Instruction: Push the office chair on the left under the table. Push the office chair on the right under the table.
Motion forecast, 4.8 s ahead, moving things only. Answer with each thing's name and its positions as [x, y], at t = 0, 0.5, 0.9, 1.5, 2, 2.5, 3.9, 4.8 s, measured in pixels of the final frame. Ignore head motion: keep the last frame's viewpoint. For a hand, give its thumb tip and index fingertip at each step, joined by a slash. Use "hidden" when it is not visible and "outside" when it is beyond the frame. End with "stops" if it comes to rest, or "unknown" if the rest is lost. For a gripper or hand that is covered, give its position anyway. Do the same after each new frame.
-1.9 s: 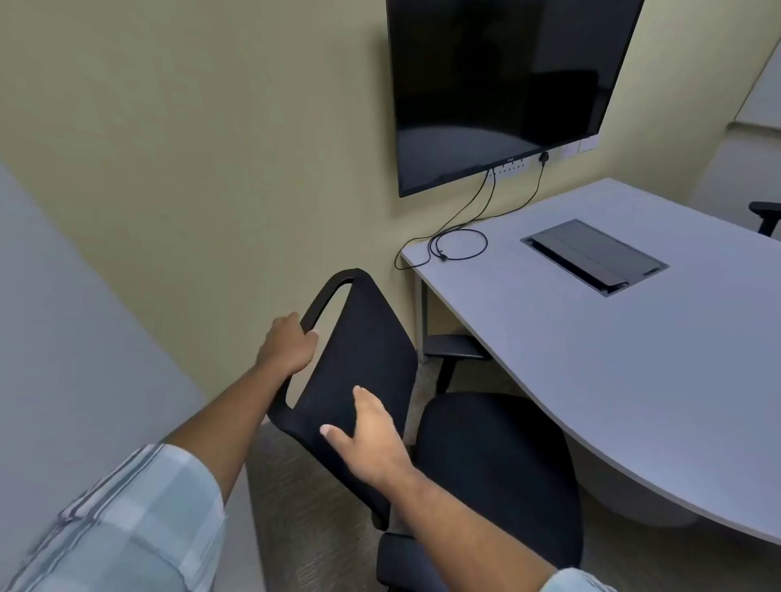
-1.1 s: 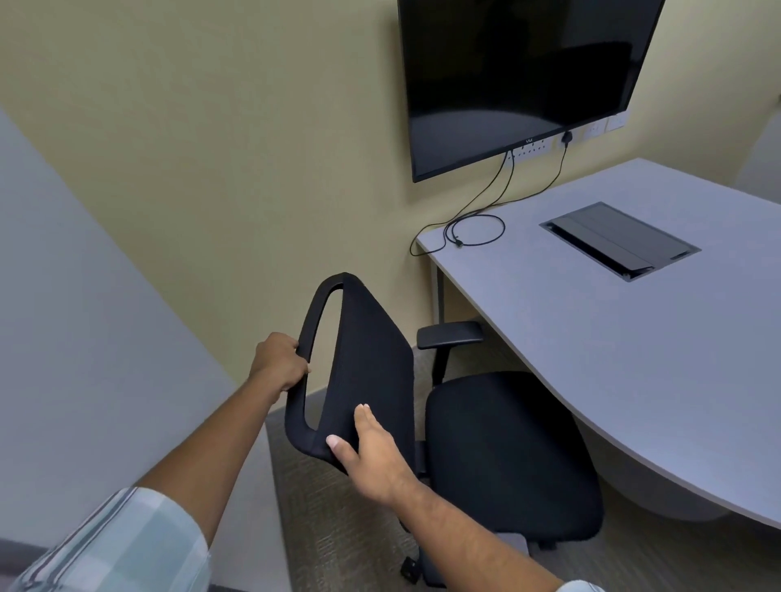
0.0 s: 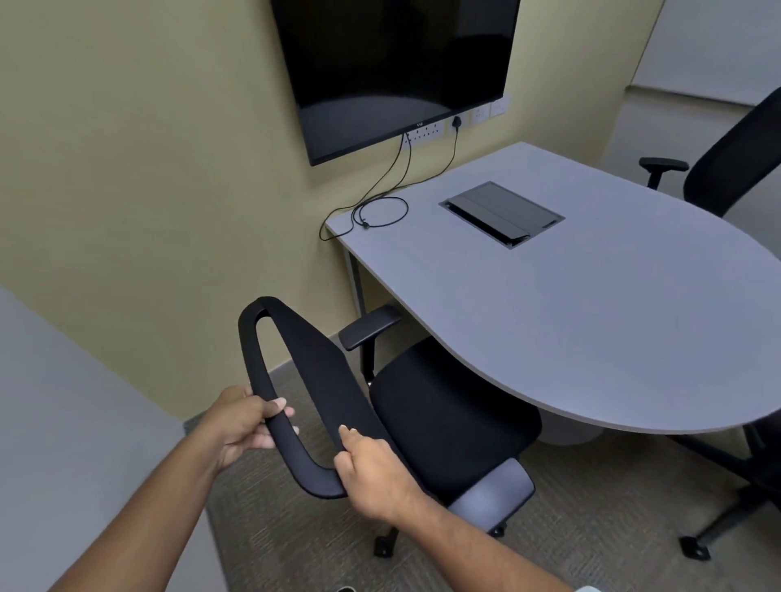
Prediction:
black office chair: [372, 421] [399, 433] [415, 437] [405, 414] [387, 363] [378, 333] [372, 321] [372, 321]
left hand: [279, 410]/[274, 405] [349, 449]/[338, 447] [408, 506]/[385, 409] [375, 453]/[387, 405] [353, 352]/[363, 329] [341, 305]/[364, 284] [416, 317]/[427, 280] outside
right hand: [349, 450]/[347, 424] [378, 516]/[415, 432] [462, 532]/[455, 461] [473, 476]/[459, 420] [402, 389]/[412, 352] [387, 339]/[402, 312] [420, 304]/[442, 286] outside

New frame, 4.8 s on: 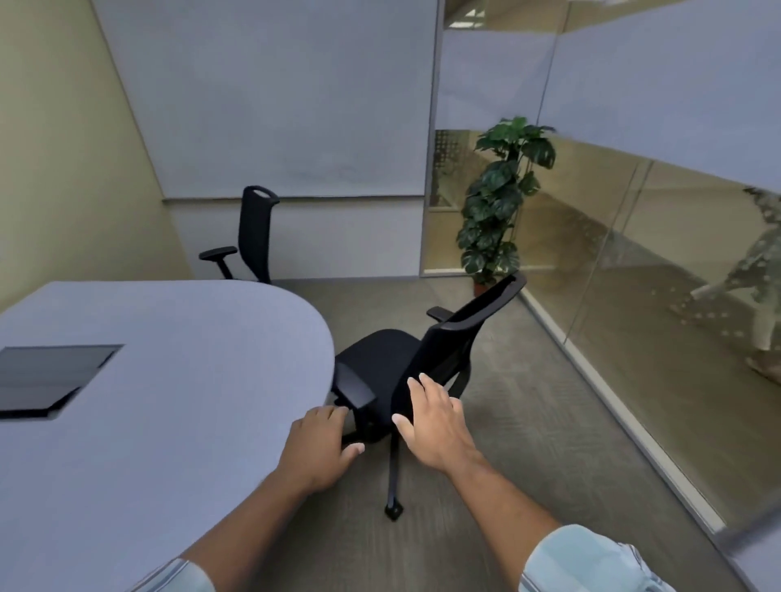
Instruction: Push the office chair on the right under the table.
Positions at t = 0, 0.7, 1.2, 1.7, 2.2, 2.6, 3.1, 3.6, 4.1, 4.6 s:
black office chair: [409, 372] [418, 376] [426, 374] [420, 381] [408, 396] [407, 415] [409, 429] [406, 446] [397, 472] [367, 504]
left hand: [363, 439]/[347, 408] [472, 335]/[456, 315] [453, 334]/[453, 310] [465, 334]/[462, 322] [472, 348]/[464, 338] [500, 356]/[494, 364] [531, 367]/[509, 354] [496, 359]/[494, 377] [494, 379]/[494, 392] [465, 431]/[452, 424]
right hand: [396, 412]/[412, 376] [483, 288]/[495, 270] [493, 292]/[489, 290] [516, 307]/[492, 298] [516, 314]/[487, 309] [521, 309]/[488, 310] [501, 296]/[482, 308] [497, 318]/[488, 331] [494, 344]/[484, 351] [478, 369]/[464, 378]

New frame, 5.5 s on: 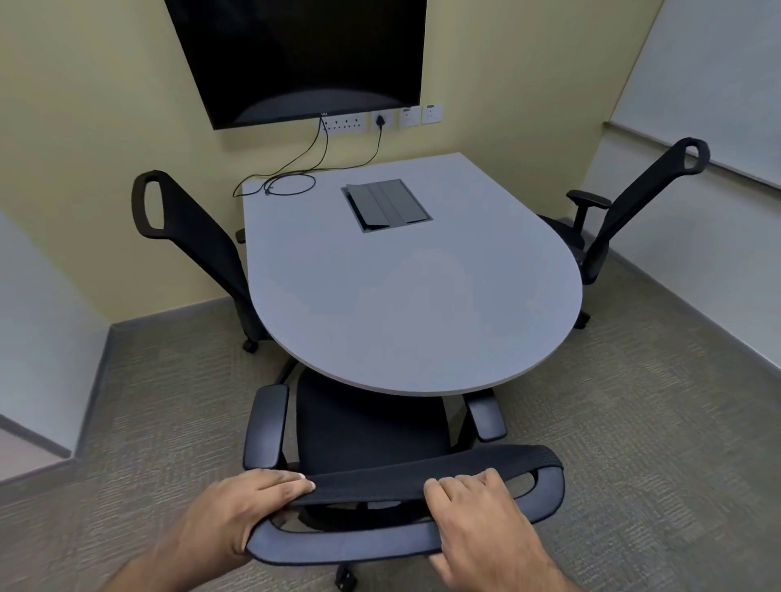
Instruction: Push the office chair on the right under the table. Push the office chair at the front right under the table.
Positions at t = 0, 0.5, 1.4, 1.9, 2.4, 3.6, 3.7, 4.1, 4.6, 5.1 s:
black office chair: [381, 464] [414, 475] [500, 471] [502, 471] [492, 477] [555, 391] stops
left hand: [289, 524]/[315, 485] [376, 561]/[394, 520] [557, 560]/[570, 499] [549, 542]/[557, 497] [506, 515]/[510, 478] [737, 276]/[681, 256] [735, 258]/[683, 239] [709, 191]/[674, 172] [723, 175]/[693, 152] [712, 172]/[683, 158]
right hand: [442, 557]/[448, 528] [525, 551]/[525, 526] [697, 511]/[657, 484] [678, 515]/[651, 495] [655, 567]/[622, 511] [745, 261]/[740, 235] [743, 242]/[740, 216] [734, 167]/[736, 149] [720, 139]/[720, 127] [716, 146]/[691, 150]

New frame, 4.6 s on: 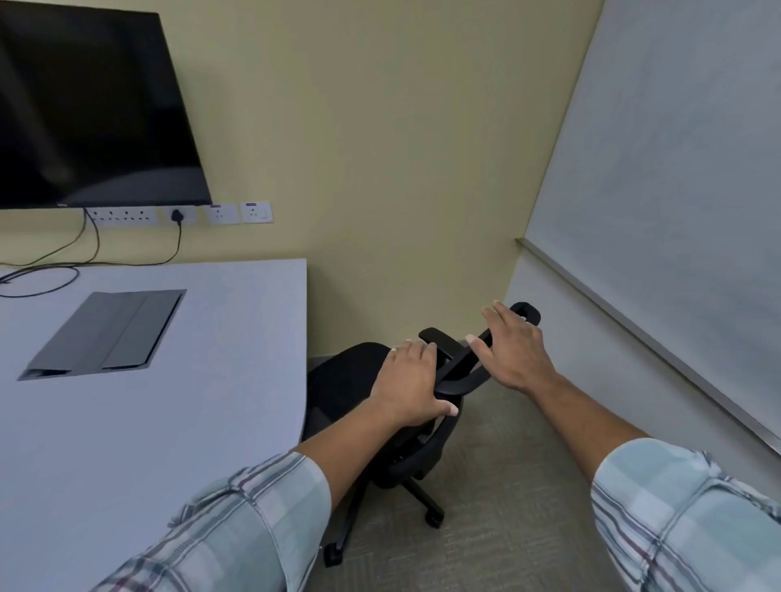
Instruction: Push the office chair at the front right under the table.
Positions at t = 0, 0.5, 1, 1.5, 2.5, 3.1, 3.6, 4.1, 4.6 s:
black office chair: [397, 415] [419, 390] [416, 395] [398, 417] [354, 398] [337, 373] [334, 359] [328, 346] [323, 346]
left hand: [459, 409]/[430, 350] [504, 368]/[475, 334] [489, 376]/[476, 362] [502, 406]/[471, 371] [451, 350]/[422, 333] [413, 317]/[390, 306] [392, 301]/[372, 294] [382, 298]/[362, 290] [379, 293]/[353, 284]
right hand: [471, 336]/[487, 310] [515, 325]/[502, 317] [507, 334]/[499, 333] [503, 342]/[487, 339] [429, 297]/[416, 302] [384, 271]/[372, 275] [365, 255]/[352, 263] [356, 254]/[346, 262] [352, 260]/[346, 265]

